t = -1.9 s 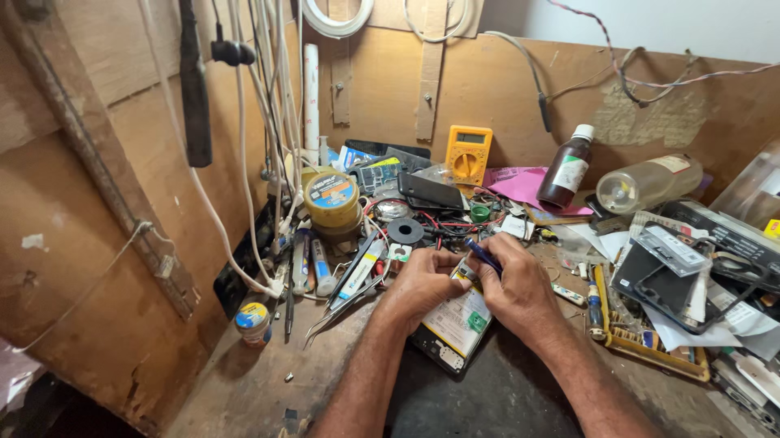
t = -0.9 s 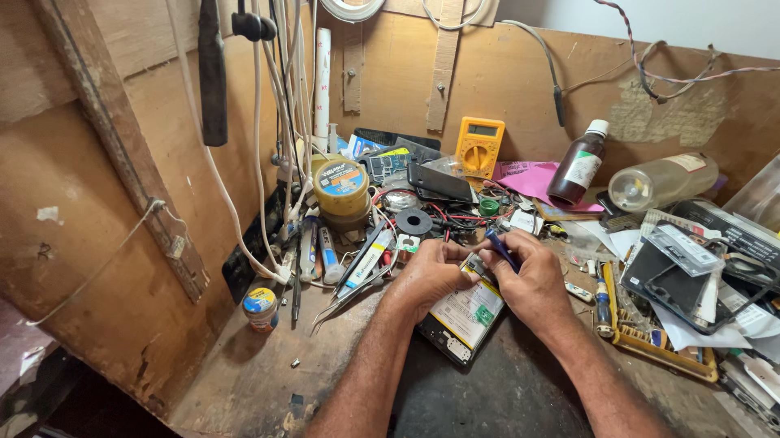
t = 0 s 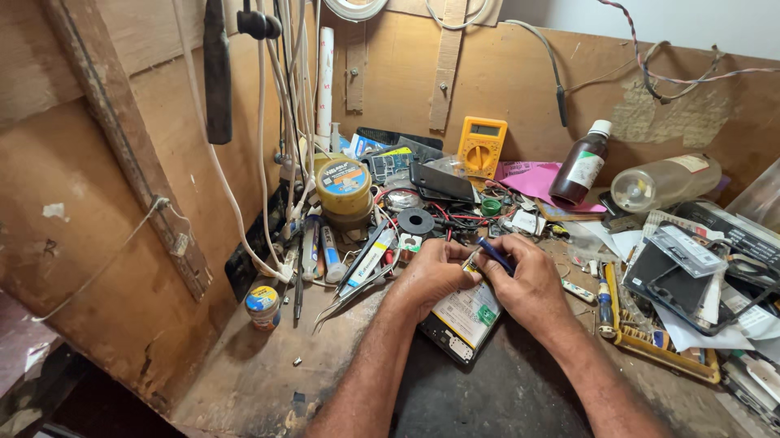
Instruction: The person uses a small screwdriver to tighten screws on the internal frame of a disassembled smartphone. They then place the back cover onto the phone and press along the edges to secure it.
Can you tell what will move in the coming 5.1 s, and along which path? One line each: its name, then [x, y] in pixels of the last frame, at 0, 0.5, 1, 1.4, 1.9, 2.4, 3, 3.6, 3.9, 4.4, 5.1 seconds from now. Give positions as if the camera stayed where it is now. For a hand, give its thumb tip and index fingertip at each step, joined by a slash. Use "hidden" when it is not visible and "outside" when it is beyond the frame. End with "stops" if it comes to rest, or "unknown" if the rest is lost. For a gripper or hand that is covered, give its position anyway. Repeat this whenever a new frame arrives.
small blue screwdriver: [496, 255] [489, 258] [490, 255] [488, 255] [476, 250] [535, 228] [533, 239] [543, 241] [545, 244] [567, 229] [541, 240]
left hand: [480, 281]/[485, 265] [479, 281]/[482, 267] [482, 279]/[487, 266] [482, 278]/[484, 267] [480, 281]/[482, 269] [481, 279]/[485, 269] [471, 269]/[478, 264] [468, 269]/[473, 257] [469, 270]/[473, 256] [471, 280]/[477, 256] [471, 279]/[478, 252]
right hand: [479, 258]/[490, 254] [481, 266]/[485, 255] [484, 261]/[490, 252] [485, 264]/[492, 254] [484, 261]/[492, 253] [518, 228]/[522, 229] [526, 234]/[529, 228] [541, 235]/[565, 212] [540, 236]/[565, 213] [551, 229]/[554, 217] [527, 243]/[527, 243]

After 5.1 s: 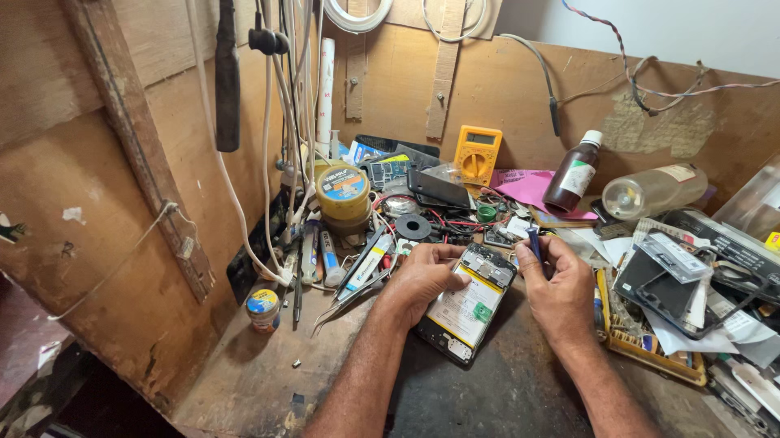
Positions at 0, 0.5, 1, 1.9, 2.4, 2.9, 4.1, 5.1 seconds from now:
small blue screwdriver: [535, 246] [531, 243] [486, 256] [493, 254] [476, 258] [475, 257] [504, 256] [487, 242]
left hand: [466, 284]/[473, 258] [468, 285]/[477, 259] [469, 285]/[479, 264] [470, 287]/[478, 267] [469, 286]/[477, 268] [472, 287]/[479, 271] [473, 264]/[477, 259] [472, 261]/[481, 254]
right hand: [521, 249]/[521, 249] [516, 250]/[515, 250] [479, 263]/[482, 252] [483, 259]/[490, 252] [475, 267]/[482, 257] [477, 269]/[481, 254] [491, 260]/[496, 255] [480, 247]/[487, 240]

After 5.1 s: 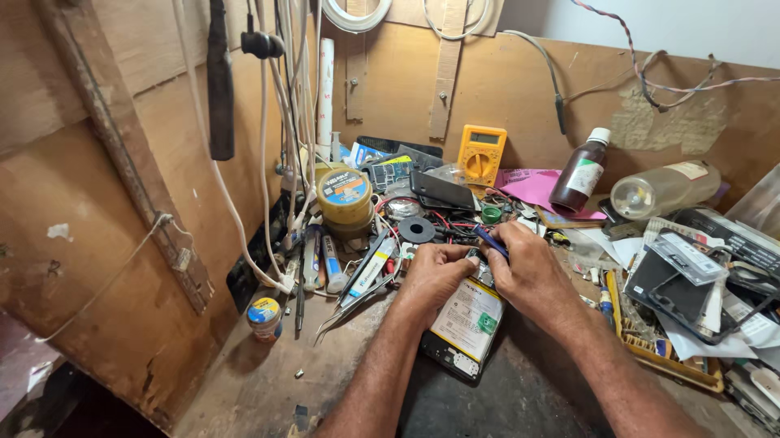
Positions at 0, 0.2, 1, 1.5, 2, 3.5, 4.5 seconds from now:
small blue screwdriver: [492, 243] [490, 242] [505, 239] [518, 245] [510, 246] [510, 240] [541, 218]
right hand: [485, 249]/[493, 241] [487, 250]/[497, 244] [496, 243]/[501, 234] [501, 246]/[510, 248] [498, 250]/[505, 248] [500, 242]/[502, 234] [526, 222]/[518, 227]

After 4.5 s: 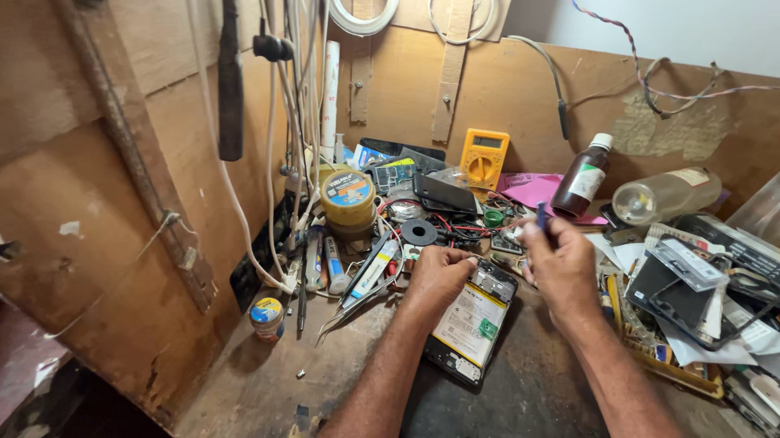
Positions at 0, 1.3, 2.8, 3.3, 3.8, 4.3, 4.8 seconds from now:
small blue screwdriver: [542, 223] [513, 240] [512, 240] [506, 242] [504, 225] stops
right hand: [527, 226]/[519, 231] [510, 237]/[530, 212] [508, 237]/[526, 217] [489, 231]/[513, 223] [485, 223]/[511, 210] [484, 223]/[509, 206] [486, 230]/[505, 211]

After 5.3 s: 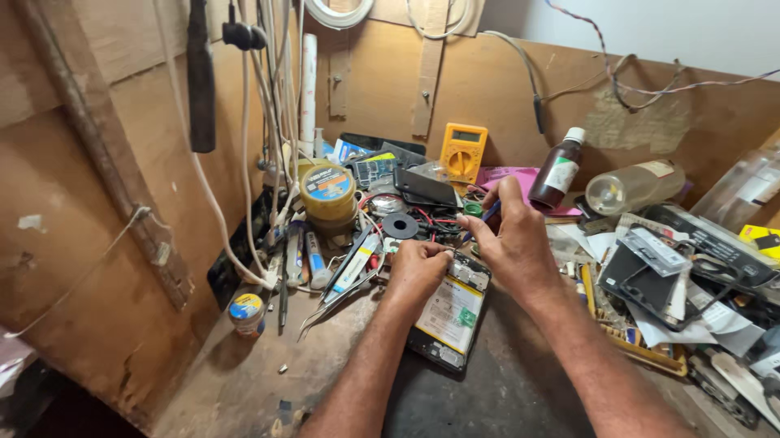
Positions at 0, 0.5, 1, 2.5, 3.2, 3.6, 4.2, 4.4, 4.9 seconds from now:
opened smartphone with exposed battery: [451, 310] [452, 310] [453, 310] [449, 305] [449, 304] [450, 305] [451, 304] [451, 305] [458, 295]
small blue screwdriver: [485, 218] [477, 221] [478, 215] [515, 238] [540, 318] stops
black phone back frame: [675, 286] [675, 286] [675, 286] [675, 286] [654, 296] [669, 293] [722, 316] [729, 324] [725, 326]
left hand: [451, 256]/[456, 259] [452, 255]/[455, 259] [461, 270]/[465, 262] [451, 266]/[454, 256] [452, 260]/[447, 252] [453, 261]/[451, 251] [454, 262]/[452, 253] [457, 264]/[458, 253] [450, 258]/[441, 238]
right hand: [466, 215]/[490, 200] [466, 222]/[483, 201] [463, 223]/[475, 203] [473, 221]/[497, 211] [604, 296]/[627, 284] [659, 324]/[672, 312] [727, 328]/[736, 324] [766, 358]/[776, 350] [756, 355]/[762, 343]

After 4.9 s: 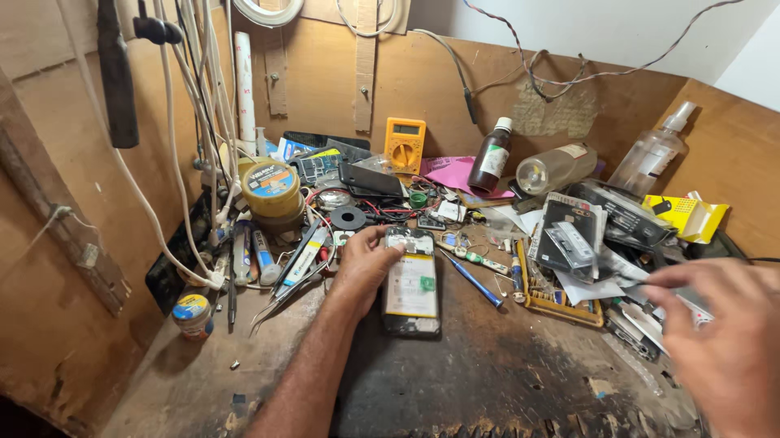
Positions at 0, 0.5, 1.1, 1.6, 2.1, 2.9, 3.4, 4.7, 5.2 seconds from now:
black phone back frame: [628, 277] [421, 257] [411, 273] [414, 274] [413, 272] [420, 267] [423, 271] [425, 277] [417, 266]
left hand: [401, 247]/[393, 229] [374, 221]/[386, 231] [373, 219]/[391, 228] [395, 231]/[402, 232] [397, 240]/[403, 230] [401, 234]/[403, 216] [399, 223]/[409, 223] [405, 232]/[414, 221] [388, 221]/[399, 210]
right hand: [657, 302]/[661, 291] [464, 302]/[465, 294] [448, 318]/[450, 307] [446, 326]/[444, 315] [444, 321]/[446, 309] [442, 219]/[435, 229] [441, 227]/[436, 229] [442, 223]/[439, 225] [439, 240]/[429, 241]

